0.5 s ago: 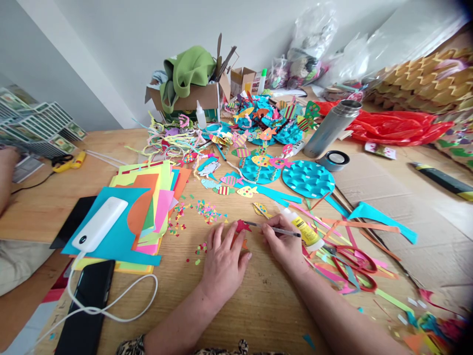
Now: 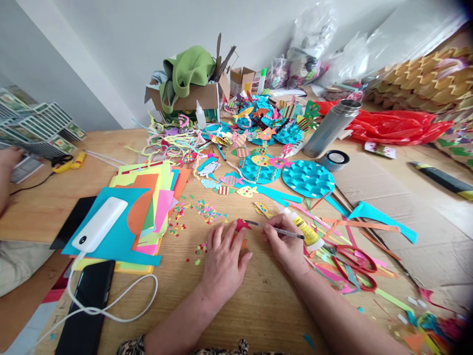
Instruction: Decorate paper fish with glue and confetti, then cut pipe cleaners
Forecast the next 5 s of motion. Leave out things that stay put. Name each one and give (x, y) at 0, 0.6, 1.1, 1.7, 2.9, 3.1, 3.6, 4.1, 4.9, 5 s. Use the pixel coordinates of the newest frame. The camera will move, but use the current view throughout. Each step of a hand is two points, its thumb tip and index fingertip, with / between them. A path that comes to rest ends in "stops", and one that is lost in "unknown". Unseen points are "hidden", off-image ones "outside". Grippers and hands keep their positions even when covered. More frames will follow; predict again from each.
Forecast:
grey pen: (275, 229) (265, 230) (275, 225) (277, 226) (268, 225) stops
right hand: (265, 223)/(268, 231) (255, 227)/(252, 223) (265, 220)/(262, 228) (264, 221)/(266, 224) (259, 221)/(261, 229) stops

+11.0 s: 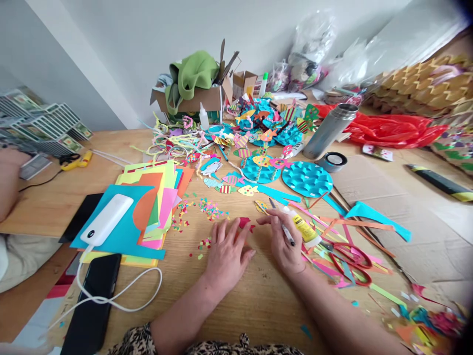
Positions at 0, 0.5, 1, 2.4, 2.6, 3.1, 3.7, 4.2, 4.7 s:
grey pen: (282, 223) (258, 226) (253, 220) (283, 237) (257, 250) (262, 245) (262, 241) (267, 242) (292, 245)
red paper fish: (245, 224) (241, 221) (234, 202) stops
orange paper fish: (238, 238) (238, 238) (238, 238) (238, 238) (235, 238) (241, 233) stops
left hand: (251, 249)/(250, 224) (242, 238)/(241, 223) (230, 234)/(233, 224) (199, 220)/(203, 212) (207, 224)/(212, 214) (243, 245)/(244, 249) (246, 250)/(247, 234) (244, 249)/(246, 237) (234, 240)/(244, 244)
right hand: (274, 219)/(266, 213) (252, 223)/(247, 222) (249, 225)/(241, 215) (265, 229)/(259, 226) (248, 255)/(241, 252) (252, 247)/(249, 248) (254, 244)/(249, 243) (257, 243)/(250, 240) (281, 239)/(274, 239)

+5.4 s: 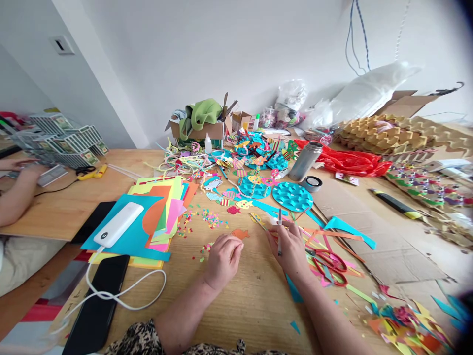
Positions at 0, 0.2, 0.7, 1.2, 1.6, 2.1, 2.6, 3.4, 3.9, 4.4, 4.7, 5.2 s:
grey pen: (279, 233) (276, 231) (278, 231) (277, 232) (270, 237) (269, 238) (269, 238) (293, 234) (295, 235) (294, 235) (293, 235) (280, 233)
yellow dotted paper fish: (256, 218) (256, 218) (258, 215) (250, 214) (239, 220) (238, 223) (238, 225) (238, 225) (253, 219) stops
thin wooden skewer: (271, 235) (270, 235) (272, 233) (267, 231) (259, 236) (259, 237) (258, 239) (279, 230) (280, 228) (280, 229) (280, 229) (271, 234)
left hand: (240, 244)/(244, 248) (240, 245)/(243, 252) (241, 246)/(245, 252) (237, 238)/(238, 234) (237, 224)/(229, 213) (236, 225)/(229, 215) (236, 228)/(230, 217) (233, 225)/(228, 218) (241, 221)/(245, 215) (247, 226)/(257, 226) (245, 222)/(256, 219) (230, 224)/(237, 217)
right hand: (269, 232)/(268, 231) (272, 234)/(266, 230) (276, 234)/(268, 226) (269, 233)/(264, 230) (261, 238)/(256, 236) (261, 240)/(256, 237) (259, 241)/(257, 240) (280, 233)/(280, 228) (282, 233)/(281, 229) (282, 234)/(281, 229) (281, 234)/(280, 230) (270, 235)/(268, 231)

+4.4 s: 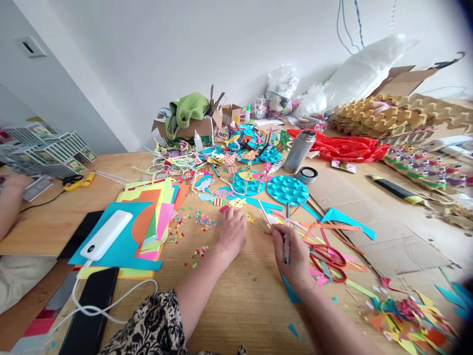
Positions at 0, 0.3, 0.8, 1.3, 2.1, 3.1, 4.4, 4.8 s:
grey pen: (287, 234) (286, 233) (273, 232) (276, 257) (254, 246) (267, 250) (269, 274) (274, 264)
thin wooden skewer: (272, 229) (271, 229) (263, 235) (264, 263) (259, 278) (259, 278) (259, 276) (264, 266)
left hand: (240, 226)/(251, 225) (238, 222)/(249, 217) (221, 226)/(228, 218) (210, 239)/(219, 230) (220, 258)/(234, 255) (210, 243)/(219, 228) (180, 239)/(178, 229) (179, 238)/(177, 228)
right hand: (274, 233)/(273, 228) (273, 233)/(272, 229) (263, 235)/(261, 231) (270, 261)/(266, 263) (254, 251)/(243, 249) (255, 259)/(254, 255) (264, 276)/(263, 284) (267, 267)/(266, 270)

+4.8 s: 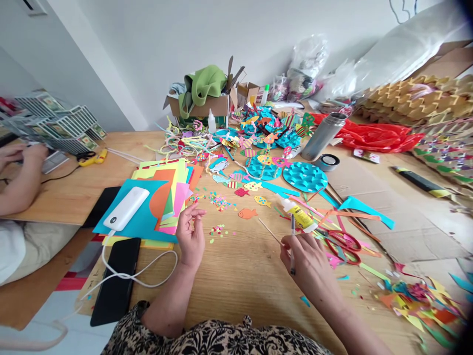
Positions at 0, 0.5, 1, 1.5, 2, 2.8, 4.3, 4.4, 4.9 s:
grey pen: (293, 245) (292, 243) (258, 242) (243, 247) (247, 244) (258, 242) (297, 240) (295, 235) (259, 221)
thin wooden skewer: (283, 246) (284, 248) (289, 257) (289, 257) (289, 257) (289, 257) (286, 244) (287, 244) hidden
left hand: (200, 215)/(198, 205) (200, 214)/(197, 206) (201, 213)/(200, 204) (202, 212)/(202, 204) (207, 214)/(203, 205) (210, 215)/(208, 209) (234, 230)/(238, 220) (243, 238)/(245, 227) (253, 238)/(250, 221)
right hand: (285, 247)/(284, 249) (284, 246)/(282, 244) (255, 242)/(246, 239) (240, 249)/(235, 250) (242, 246)/(236, 247) (251, 242)/(243, 239) (286, 241)/(284, 236) (283, 236)/(281, 231) (259, 226)/(249, 219)

